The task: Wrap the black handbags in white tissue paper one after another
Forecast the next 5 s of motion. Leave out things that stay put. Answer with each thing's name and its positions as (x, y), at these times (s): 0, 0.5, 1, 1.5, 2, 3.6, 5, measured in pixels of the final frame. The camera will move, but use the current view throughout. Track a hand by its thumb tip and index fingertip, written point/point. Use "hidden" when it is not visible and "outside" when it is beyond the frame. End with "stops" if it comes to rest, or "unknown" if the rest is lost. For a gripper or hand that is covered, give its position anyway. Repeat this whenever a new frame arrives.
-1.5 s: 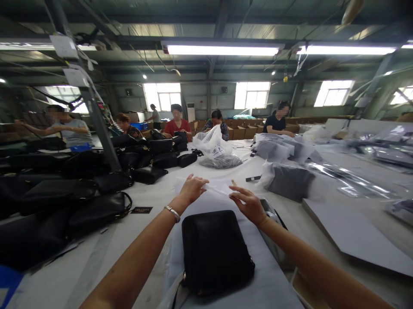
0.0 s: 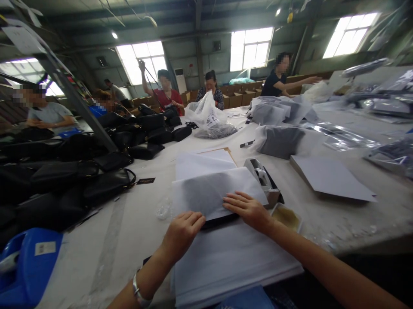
black handbag: (208, 197) (213, 197) (212, 196) (211, 198) (217, 194) (211, 201) (218, 201)
white tissue paper sheet: (210, 191) (215, 194) (216, 197) (215, 199) (217, 190) (211, 194) (216, 195)
left hand: (202, 222)/(206, 221) (213, 222)/(218, 208) (214, 227)/(218, 212) (214, 224)/(215, 207) (211, 223)/(212, 221) (197, 196)/(201, 190) (222, 226)/(219, 204)
right hand: (236, 208)/(223, 206) (247, 230)/(236, 225) (246, 256)/(245, 253) (244, 241)/(244, 245) (229, 217)/(228, 207) (224, 190)/(226, 191) unknown

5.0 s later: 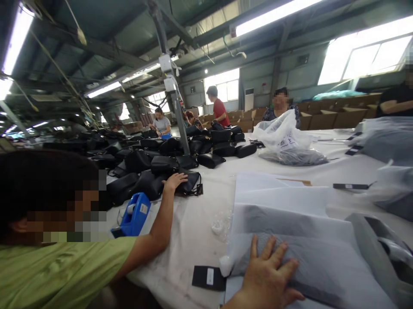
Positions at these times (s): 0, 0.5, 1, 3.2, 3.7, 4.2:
black handbag: (294, 253) (287, 251) (284, 251) (286, 250) (280, 248) (277, 248)
white tissue paper sheet: (297, 245) (291, 246) (288, 248) (288, 244) (285, 242) (283, 245)

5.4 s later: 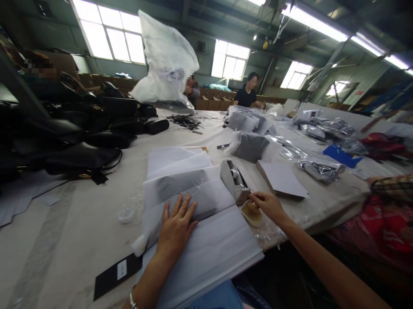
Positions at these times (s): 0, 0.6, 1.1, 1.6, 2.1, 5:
black handbag: (183, 199) (186, 198) (184, 201) (186, 197) (187, 196) (242, 138)
white tissue paper sheet: (186, 196) (188, 195) (186, 199) (189, 194) (191, 191) (244, 135)
strip of clear tape: (248, 195) (231, 197) (175, 196) (180, 186) hidden hidden
left hand: (194, 219)/(197, 203) (176, 206)/(178, 189) (171, 204)/(167, 184) (170, 205)/(168, 185) (177, 201)/(180, 188) (163, 189)/(167, 175)
right hand: (249, 196)/(250, 203) (238, 199)/(233, 198) (179, 200)/(183, 195) (182, 187)/(187, 179) (202, 221)/(191, 199) (234, 154)/(234, 153)

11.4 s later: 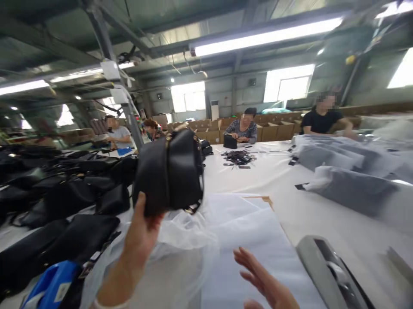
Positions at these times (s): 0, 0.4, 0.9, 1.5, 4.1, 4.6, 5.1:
black handbag: (169, 173) (290, 264) (298, 301) (279, 306) (272, 300) stops
large translucent plastic bag: (165, 262) (165, 262) (114, 277) outside stops
left hand: (143, 195)/(147, 188) outside/(246, 277) (161, 253)/(160, 241) outside/(226, 287) (11, 267)/(29, 261) unknown

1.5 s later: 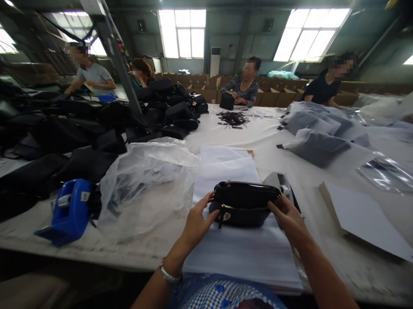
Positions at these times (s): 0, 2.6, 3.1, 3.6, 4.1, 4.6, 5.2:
black hang tag with string: hidden hidden hidden (253, 266) (254, 291) (249, 253) (243, 250)
left hand: (218, 210)/(213, 190) (40, 161)/(52, 162) unknown

